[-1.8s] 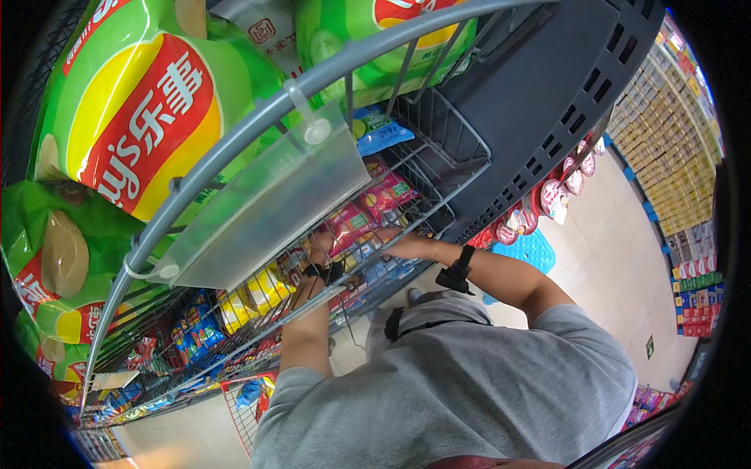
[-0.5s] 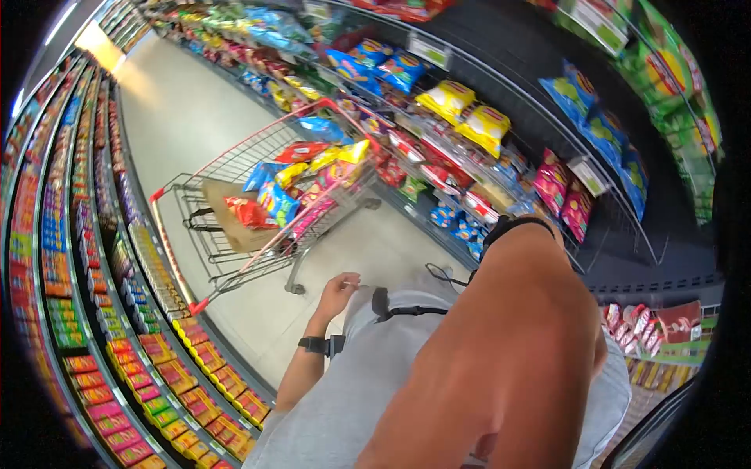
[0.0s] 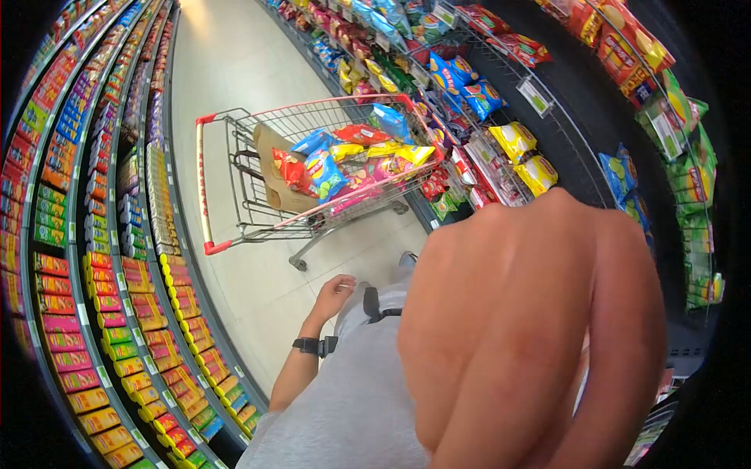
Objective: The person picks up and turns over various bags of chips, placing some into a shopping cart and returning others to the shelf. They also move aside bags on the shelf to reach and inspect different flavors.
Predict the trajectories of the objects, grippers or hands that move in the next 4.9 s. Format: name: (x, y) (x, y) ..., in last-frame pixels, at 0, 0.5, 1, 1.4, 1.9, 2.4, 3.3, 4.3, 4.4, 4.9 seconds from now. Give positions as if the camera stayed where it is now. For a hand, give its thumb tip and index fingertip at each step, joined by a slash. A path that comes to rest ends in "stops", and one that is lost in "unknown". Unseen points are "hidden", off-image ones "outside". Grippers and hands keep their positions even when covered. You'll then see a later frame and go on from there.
red Lay's chip bag: (291, 169) (291, 169) (291, 169) (295, 167) (304, 132) (369, 126) (380, 129) (390, 124) (398, 117) (378, 118)
left hand: (350, 289)/(354, 280) (339, 269)/(341, 260) (318, 188)/(306, 181) (305, 181)/(296, 173) (305, 146)/(307, 148) (353, 167)/(359, 167) (371, 133)/(375, 120) (371, 121)/(368, 104) (374, 128)/(375, 109) (372, 124)/(376, 113)
right hand: (577, 419)/(549, 450) (421, 176)/(388, 195) (429, 181)/(423, 179) (439, 176)/(435, 175) (395, 167)/(392, 166) (384, 128)/(370, 136) (393, 132)/(402, 134) (392, 129)/(407, 127) (397, 126)/(414, 123) (411, 116)/(425, 110)

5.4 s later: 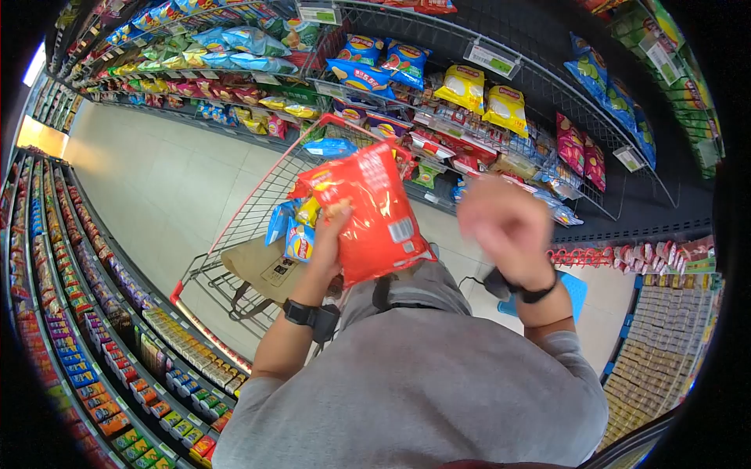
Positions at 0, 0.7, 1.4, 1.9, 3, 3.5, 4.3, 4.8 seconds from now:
red Lay's chip bag: (368, 213) (413, 172) (443, 166) (460, 168) (493, 148) (467, 130) (388, 99) outside
left hand: (349, 210)/(351, 200) (395, 155)/(407, 155) (435, 152)/(436, 148) (459, 156)/(458, 152) (513, 144)/(489, 134) (460, 144)/(438, 126) (379, 103)/(361, 87) outside

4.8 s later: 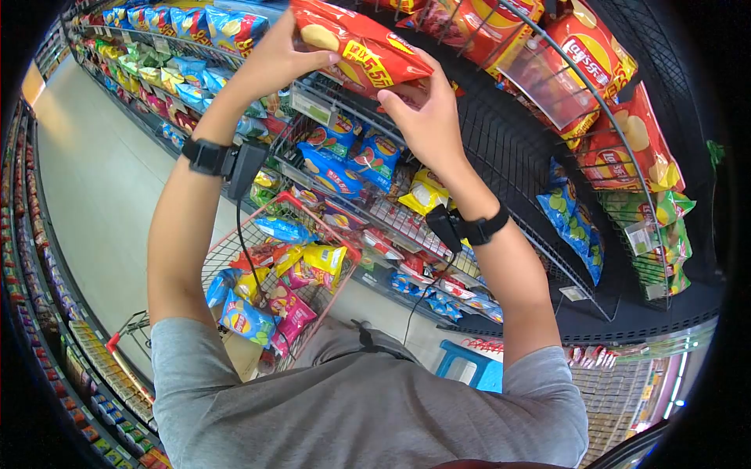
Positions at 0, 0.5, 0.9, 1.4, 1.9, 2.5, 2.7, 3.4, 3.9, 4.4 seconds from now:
red Lay's chip bag: (358, 49) (344, 74) stops
blue lime Lay's chip bag: (283, 230) (283, 230) (283, 230) (283, 227) (324, 232) (476, 315) (486, 323) (495, 319) (493, 329) (495, 342)
left hand: (339, 53)/(330, 4) (291, 42)/(286, 27) (275, 215)/(275, 209) (292, 234)/(289, 231) (322, 244)/(323, 237) (505, 343)/(510, 333) (501, 326)/(503, 303) (513, 311)/(504, 298) (513, 350)/(507, 324) (505, 356)/(501, 327)
right hand: (384, 93)/(409, 52) (372, 89)/(395, 58) (360, 270)/(354, 264) (374, 294)/(369, 287) (394, 307)/(399, 278) (478, 340)/(488, 312) (504, 332)/(504, 316) (511, 362)/(510, 328) (525, 348)/(515, 325) (542, 336)/(527, 322)

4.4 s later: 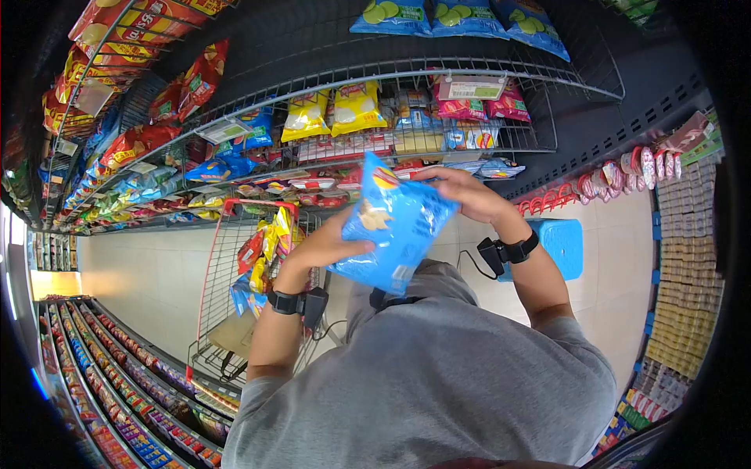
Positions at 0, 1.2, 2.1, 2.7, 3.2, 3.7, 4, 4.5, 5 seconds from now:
blue lime Lay's chip bag: (394, 225) (363, 177) (581, 40) (583, 65) stops
yellow Lay's chip bag: (283, 223) (283, 223) (283, 223) (283, 223) (283, 223) (283, 223) (284, 224) (286, 223) (263, 240)
left hand: (375, 245)/(374, 205) (378, 204)/(349, 175) (593, 58)/(583, 15) (559, 62)/(551, 14) (324, 268)/(325, 256) (287, 281)/(287, 274) (275, 281)/(278, 277) (268, 287)/(271, 285) (255, 274)/(236, 257)
right hand: (439, 187)/(416, 177) (398, 238)/(390, 192) (614, 65)/(621, 46) (619, 103)/(641, 95) (368, 236)/(361, 231) (281, 249)/(278, 243) (283, 231)/(283, 225) (282, 227)/(288, 224) (253, 235)/(253, 234)

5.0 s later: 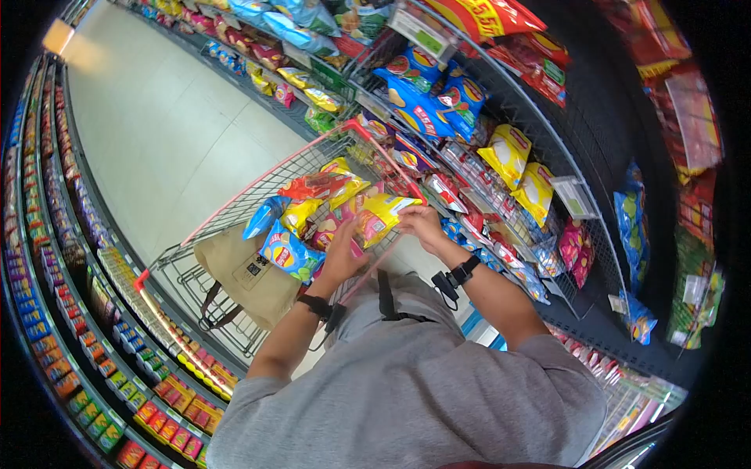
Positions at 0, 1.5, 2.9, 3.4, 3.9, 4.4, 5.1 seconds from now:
yellow Lay's chip bag: (385, 216) (486, 270) (483, 246) (484, 246) (473, 234) (529, 213) (501, 193)
left hand: (367, 255)/(357, 220) (507, 284)/(500, 265) (491, 247)/(491, 223) (489, 242)/(486, 213) (497, 237)/(487, 213) (544, 227)/(550, 201) (514, 189)/(511, 185)
right hand: (401, 217)/(398, 214) (510, 318)/(508, 293) (520, 261)/(513, 243) (507, 264)/(518, 242) (510, 265)/(526, 243) (556, 249)/(563, 232) (539, 223)/(534, 214)

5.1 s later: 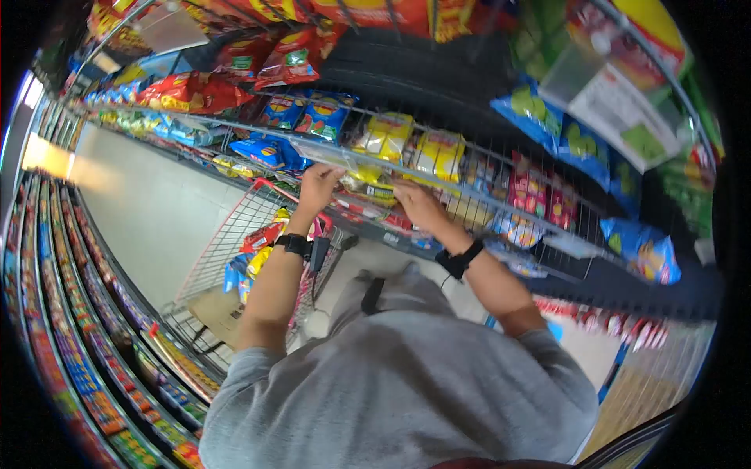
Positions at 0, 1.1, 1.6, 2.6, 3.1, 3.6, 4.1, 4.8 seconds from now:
blue lime Lay's chip bag: (243, 285) (243, 285) (258, 294) (232, 282) (272, 262) (419, 296) (481, 305) (438, 327)
left hand: (343, 175)/(343, 172) (254, 252)/(258, 251) (253, 304)/(256, 305) (228, 288)/(228, 291) (257, 271)/(254, 251) (409, 293)/(407, 269) (467, 319)/(469, 280) (430, 312)/(435, 303)
right hand: (398, 193)/(395, 187) (308, 230)/(307, 228) (244, 287)/(248, 286) (228, 271)/(240, 266) (273, 264)/(280, 245) (430, 305)/(437, 280) (482, 316)/(498, 293) (473, 329)/(458, 308)

